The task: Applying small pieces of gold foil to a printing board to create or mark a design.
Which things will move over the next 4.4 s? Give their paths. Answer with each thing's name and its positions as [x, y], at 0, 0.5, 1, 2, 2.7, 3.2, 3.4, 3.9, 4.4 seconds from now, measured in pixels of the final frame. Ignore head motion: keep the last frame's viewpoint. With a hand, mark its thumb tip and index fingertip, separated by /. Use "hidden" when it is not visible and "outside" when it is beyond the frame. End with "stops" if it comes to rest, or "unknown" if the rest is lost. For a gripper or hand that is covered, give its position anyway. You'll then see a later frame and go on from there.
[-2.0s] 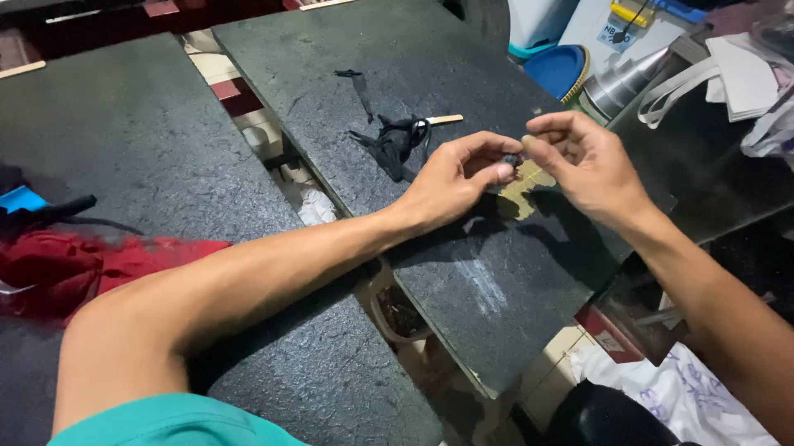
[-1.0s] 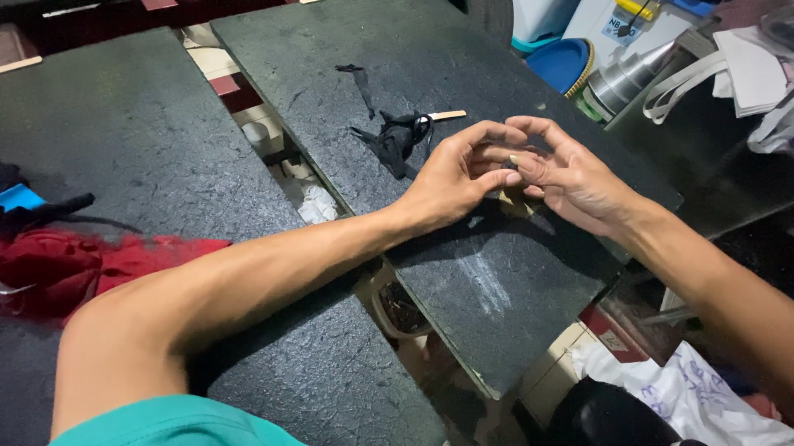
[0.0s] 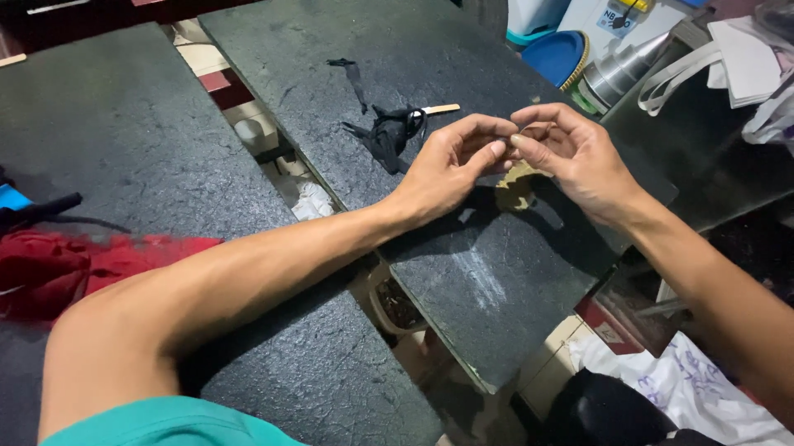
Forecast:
left hand: [507, 144]/[519, 126] [501, 140]/[516, 128] [499, 140]/[514, 133] [509, 145]/[518, 135] [507, 146]/[518, 146] [507, 147]/[515, 148] [504, 142]/[513, 145] [515, 148]/[520, 136] [511, 156]/[509, 151]
right hand: [511, 142]/[512, 111] [510, 143]/[513, 114] [512, 150]/[516, 118] [520, 137]/[525, 117] [516, 149]/[522, 119] [516, 148]/[520, 118] [530, 134]/[530, 111] [532, 135]/[530, 121] [550, 123]/[549, 109]

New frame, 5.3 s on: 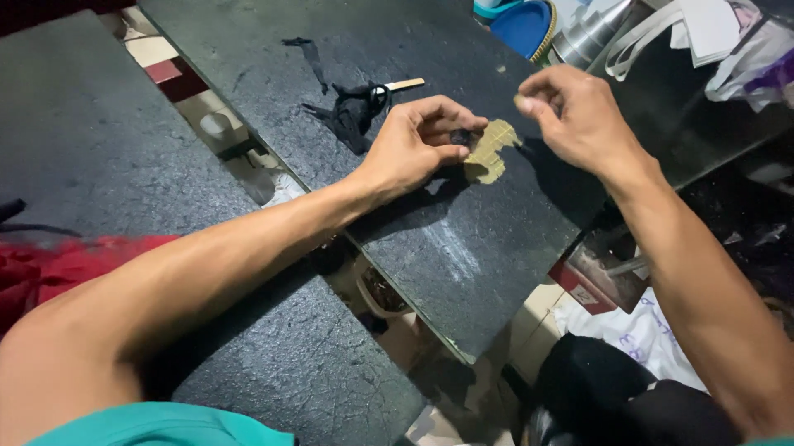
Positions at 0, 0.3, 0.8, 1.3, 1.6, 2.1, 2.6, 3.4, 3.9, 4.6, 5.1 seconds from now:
small dark putty-like ball: [460, 138] [458, 138] [466, 133] [461, 136] [462, 140] [464, 141] [467, 142] [475, 149] [476, 155] [473, 146] [468, 149]
left hand: [469, 151]/[475, 129] [459, 152]/[471, 125] [483, 150]/[476, 124] [463, 141]/[475, 116] [474, 156]/[477, 122] [485, 136]/[467, 149] [469, 148]/[477, 131] [482, 161]/[483, 143] [481, 175]/[483, 150] [479, 125]/[471, 158] [476, 167]/[474, 144]
right hand: [521, 102]/[521, 94] [517, 128]/[533, 132] [516, 133]/[528, 140] [519, 125]/[531, 139] [521, 115]/[529, 132] [519, 112]/[531, 134] [505, 125]/[520, 122] [509, 130]/[517, 126] [511, 120]/[520, 125] [522, 114]/[530, 131] [509, 119]/[519, 124]

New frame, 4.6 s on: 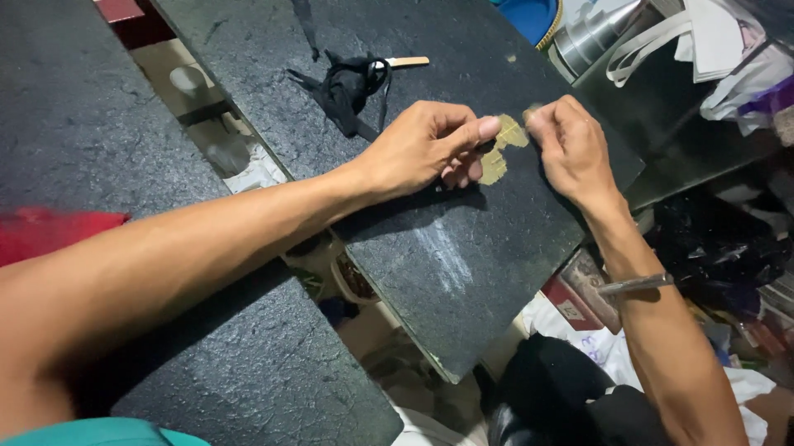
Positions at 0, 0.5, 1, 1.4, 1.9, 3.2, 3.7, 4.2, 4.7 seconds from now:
small dark putty-like ball: [485, 145] [475, 146] [472, 130] [469, 117] hidden [463, 116] [465, 122] stops
left hand: [497, 121]/[481, 158] [481, 168]/[482, 141] [495, 113]/[479, 151] [481, 125]/[489, 115] [487, 103]/[491, 130] [467, 121]/[465, 111] [471, 125]/[469, 123] [474, 127]/[467, 126] [470, 132]/[469, 121]
right hand: [533, 112]/[537, 132] [518, 116]/[527, 122] [526, 116]/[534, 128] [530, 108]/[539, 114] [525, 119]/[534, 125] [524, 113]/[544, 139] [530, 113]/[546, 141] [516, 122]/[527, 132] [530, 115]/[538, 123]

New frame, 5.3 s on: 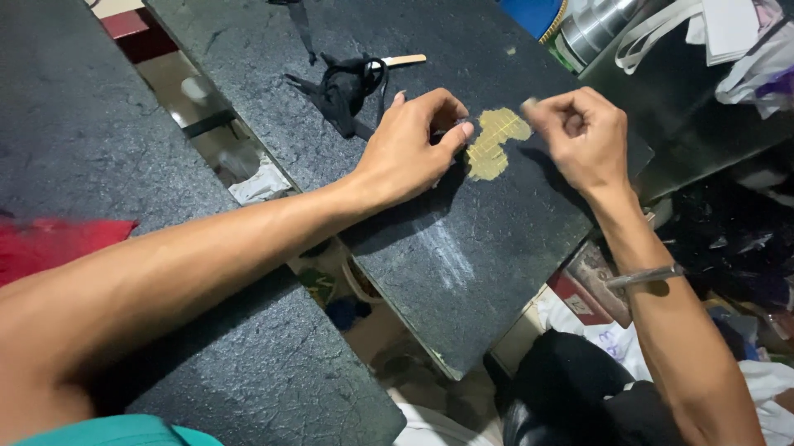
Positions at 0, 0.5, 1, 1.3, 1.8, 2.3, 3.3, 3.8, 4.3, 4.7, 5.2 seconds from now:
small dark putty-like ball: [463, 121] [466, 122] [466, 123] [473, 124] [498, 135] [512, 163] [499, 164] [471, 127] [457, 102] stops
left hand: [468, 132]/[468, 120] [467, 131]/[469, 117] [469, 131]/[469, 117] [483, 128]/[480, 123] [498, 146]/[507, 122] [498, 167]/[529, 148] [512, 179]/[498, 156] [497, 152]/[452, 126] [480, 113]/[455, 93] [466, 101]/[473, 88] [470, 109]/[468, 97]
right hand: [530, 106]/[540, 111] [533, 115]/[543, 126] [527, 114]/[537, 129] [546, 107]/[557, 136] [599, 149]/[597, 115] [509, 189]/[514, 118] [513, 173]/[518, 93] [622, 53]/[576, 70] [533, 140]/[527, 121] [532, 128]/[529, 131] [547, 115]/[535, 135]

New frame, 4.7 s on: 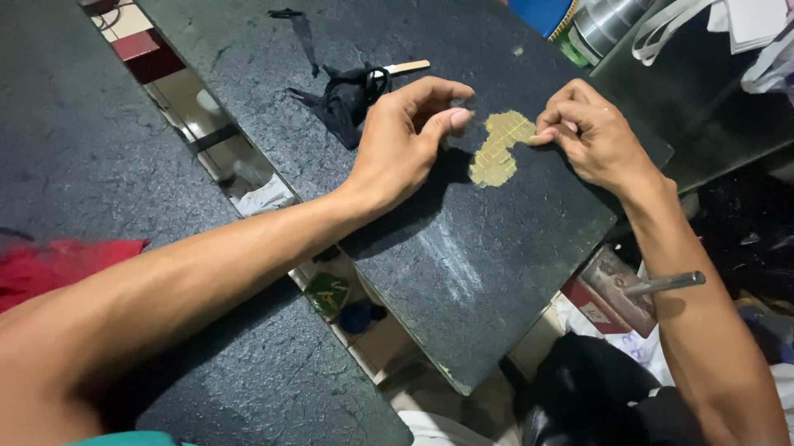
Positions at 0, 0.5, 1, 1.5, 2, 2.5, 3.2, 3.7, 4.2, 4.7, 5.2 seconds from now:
small dark putty-like ball: [457, 107] [454, 110] [456, 113] [464, 119] [471, 125] [479, 132] [479, 127] [475, 118] [466, 108] [463, 111] [469, 114]
left hand: [466, 110]/[474, 97] [471, 118]/[469, 106] [473, 122]/[473, 103] [461, 92]/[461, 121] [486, 122]/[491, 127] [491, 148]/[487, 128] [476, 130]/[491, 112] [470, 119]/[489, 116] [478, 114]/[492, 105] [465, 116]/[486, 115] [466, 118]/[486, 101]
right hand: [541, 131]/[537, 135] [555, 118]/[543, 138] [543, 130]/[538, 133] [544, 130]/[550, 144] [595, 105]/[555, 113] [628, 111]/[494, 127] [638, 77]/[484, 127] [612, 90]/[483, 122] [511, 149]/[478, 106] [498, 159]/[469, 100] [504, 151]/[482, 114]

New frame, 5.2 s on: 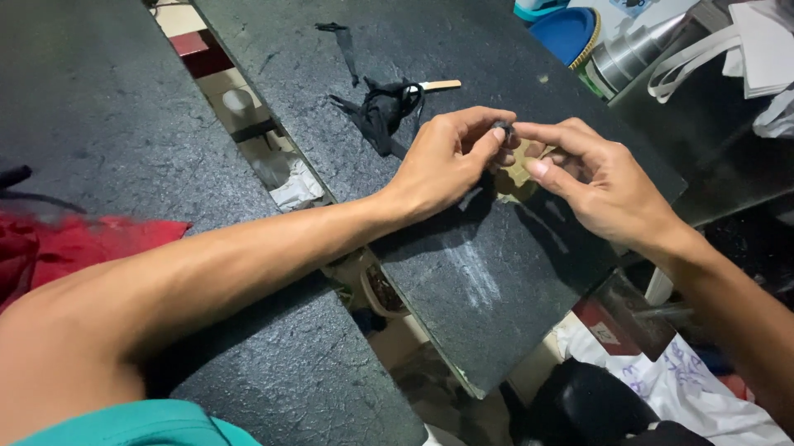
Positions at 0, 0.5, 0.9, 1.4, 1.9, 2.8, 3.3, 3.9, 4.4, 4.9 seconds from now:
small dark putty-like ball: [502, 129] [505, 134] [504, 136] [501, 138] [498, 140] [509, 146] [506, 148] [511, 153] stops
left hand: [500, 132]/[519, 119] [512, 146]/[520, 128] [529, 140]/[492, 150] [520, 122]/[506, 159] [479, 152]/[522, 126] [512, 146]/[517, 143] [512, 153]/[516, 146] [511, 155]/[518, 140] stops
right hand: [532, 166]/[514, 130] [583, 135]/[576, 109] [584, 142]/[580, 121] [578, 133]/[573, 132] [541, 137]/[552, 140] [548, 131]/[556, 131] [563, 129]/[564, 141] [540, 130]/[551, 136] [553, 121]/[562, 139] [543, 124]/[549, 122]

